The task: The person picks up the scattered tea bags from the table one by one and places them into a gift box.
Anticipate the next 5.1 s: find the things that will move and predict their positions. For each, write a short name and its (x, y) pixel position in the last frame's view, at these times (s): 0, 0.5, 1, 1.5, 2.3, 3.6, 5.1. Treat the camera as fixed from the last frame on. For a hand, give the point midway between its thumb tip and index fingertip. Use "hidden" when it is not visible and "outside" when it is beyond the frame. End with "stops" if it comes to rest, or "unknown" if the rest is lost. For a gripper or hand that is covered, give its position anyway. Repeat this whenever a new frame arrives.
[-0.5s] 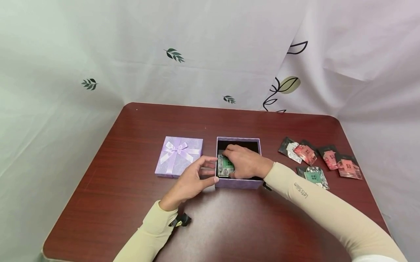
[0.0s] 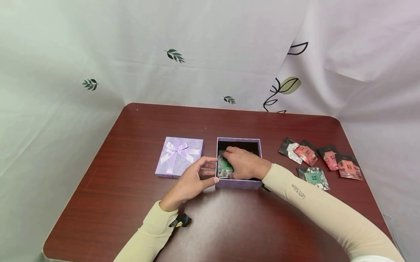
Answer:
green tea bag: (314, 178) (314, 178) (314, 178) (314, 178) (314, 178) (314, 178) (306, 159)
right hand: (221, 168) (223, 165) (234, 155) (263, 149) (300, 164) (307, 181) (299, 159)

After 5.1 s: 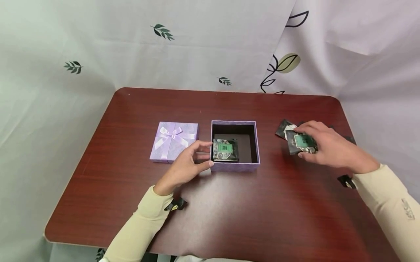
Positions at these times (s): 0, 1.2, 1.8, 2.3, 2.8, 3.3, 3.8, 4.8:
green tea bag: (303, 143) (246, 137) (228, 145) (224, 147) (223, 151) (223, 149) (226, 151) (226, 151)
right hand: (296, 144) (241, 138) (224, 145) (218, 148) (218, 152) (218, 149) (230, 137) (278, 126)

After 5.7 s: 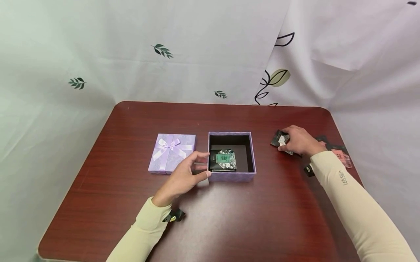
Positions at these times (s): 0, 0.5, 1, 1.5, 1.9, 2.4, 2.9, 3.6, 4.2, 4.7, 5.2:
white and black tea bag: (282, 141) (282, 141) (279, 140) (274, 135) (268, 134) (254, 135) (239, 141) (223, 154) (219, 159) stops
right hand: (280, 139) (279, 141) (276, 140) (269, 135) (262, 134) (248, 134) (232, 142) (217, 155) (213, 161) (212, 163) (212, 159)

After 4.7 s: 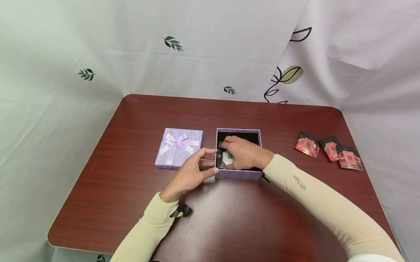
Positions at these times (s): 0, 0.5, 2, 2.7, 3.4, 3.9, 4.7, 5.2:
red tea bag: (308, 145) (308, 145) (308, 145) (311, 143) (309, 143) (302, 141) (286, 135) (272, 138)
right hand: (219, 160) (220, 156) (287, 132) (303, 140) (304, 142) (296, 140) (279, 134) (264, 136)

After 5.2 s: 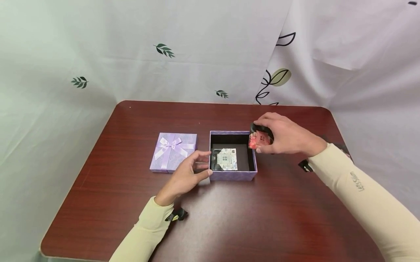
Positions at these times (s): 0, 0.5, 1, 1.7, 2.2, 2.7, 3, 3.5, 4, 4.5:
red tea bag: (261, 138) (243, 142) (226, 149) (221, 156) stops
right hand: (255, 137) (235, 141) (220, 148) (214, 155) (214, 158) (214, 156) (221, 150) (251, 137) (285, 132) (306, 133)

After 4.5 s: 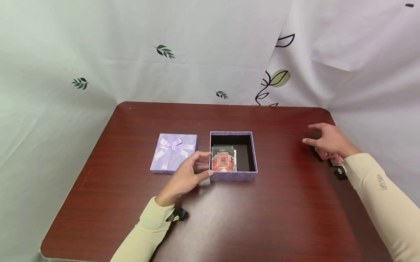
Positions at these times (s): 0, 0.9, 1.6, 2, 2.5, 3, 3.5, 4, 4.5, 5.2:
red tea bag: (322, 152) (320, 146) (318, 147) (315, 146) (307, 140) (300, 135) (290, 131) (279, 132) (262, 135) (244, 140)
right hand: (306, 133) (318, 141) (315, 143) (311, 138) (305, 134) (297, 130) (290, 128) (279, 130) (265, 134) (245, 139)

